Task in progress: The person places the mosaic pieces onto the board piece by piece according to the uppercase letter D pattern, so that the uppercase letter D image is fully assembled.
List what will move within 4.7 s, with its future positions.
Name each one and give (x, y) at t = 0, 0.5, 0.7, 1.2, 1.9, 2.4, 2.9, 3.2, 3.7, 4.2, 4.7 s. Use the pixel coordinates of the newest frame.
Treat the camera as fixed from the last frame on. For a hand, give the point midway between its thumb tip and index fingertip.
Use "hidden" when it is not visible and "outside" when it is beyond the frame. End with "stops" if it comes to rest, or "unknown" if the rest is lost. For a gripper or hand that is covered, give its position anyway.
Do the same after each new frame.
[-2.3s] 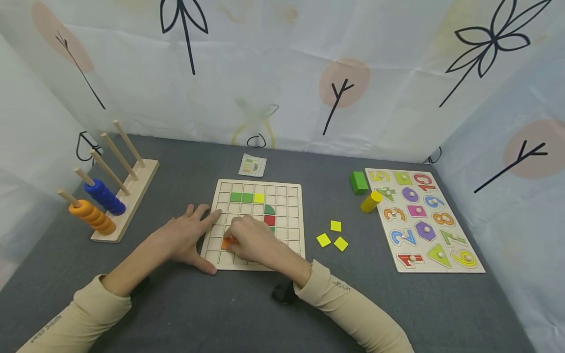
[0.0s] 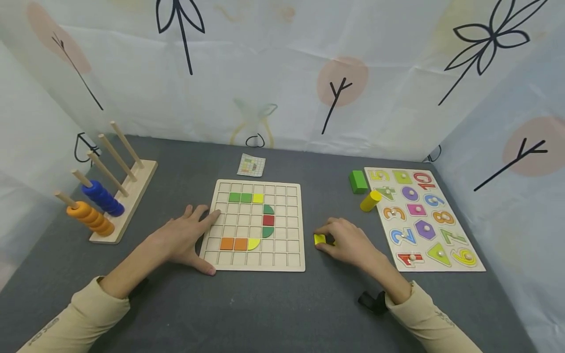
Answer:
yellow square mosaic tile: (320, 239) (316, 239) (312, 237) (292, 235) (262, 232) (245, 233) (235, 235) (232, 234) (230, 231) stops
right hand: (315, 242) (312, 241) (306, 240) (288, 238) (257, 236) (240, 236) (229, 237) (225, 237) (225, 235) stops

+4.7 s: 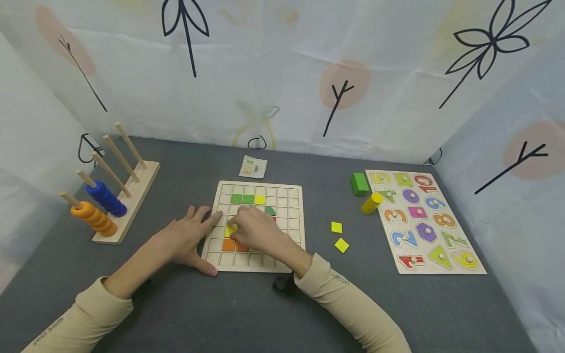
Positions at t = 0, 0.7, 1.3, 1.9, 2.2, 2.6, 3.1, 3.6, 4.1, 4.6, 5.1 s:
yellow square mosaic tile: (342, 245) (342, 245) (342, 245) (342, 245) (342, 245) (342, 246) (336, 248) (327, 245) (307, 241) (283, 234) (255, 230)
right hand: (227, 232) (253, 229) (297, 236) (327, 244) (333, 249) (339, 250) (331, 251) (322, 249) (301, 245) (276, 238) (248, 233)

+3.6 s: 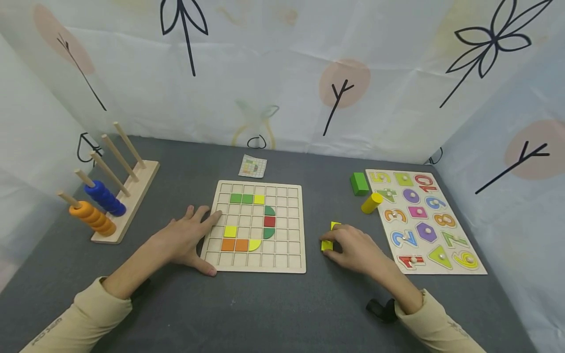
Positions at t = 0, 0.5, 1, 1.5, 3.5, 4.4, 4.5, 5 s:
yellow square mosaic tile: (327, 245) (306, 240) (282, 233) (254, 230) (231, 220) stops
right hand: (321, 249) (301, 245) (275, 238) (247, 232) (231, 220) (255, 216) (261, 217) (292, 222)

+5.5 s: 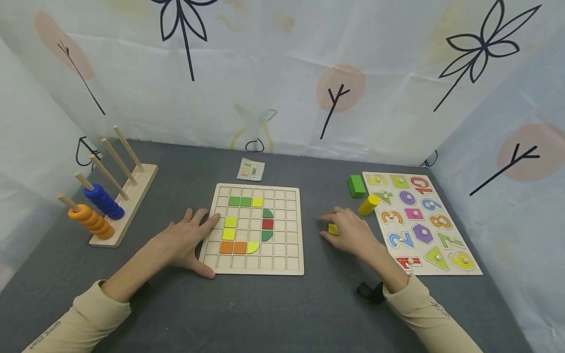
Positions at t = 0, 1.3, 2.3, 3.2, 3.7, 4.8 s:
yellow square mosaic tile: (333, 229) (334, 229) (313, 222) (277, 215) (255, 215) (232, 212)
right hand: (319, 228) (331, 231) (309, 225) (272, 219) (249, 216) (228, 215)

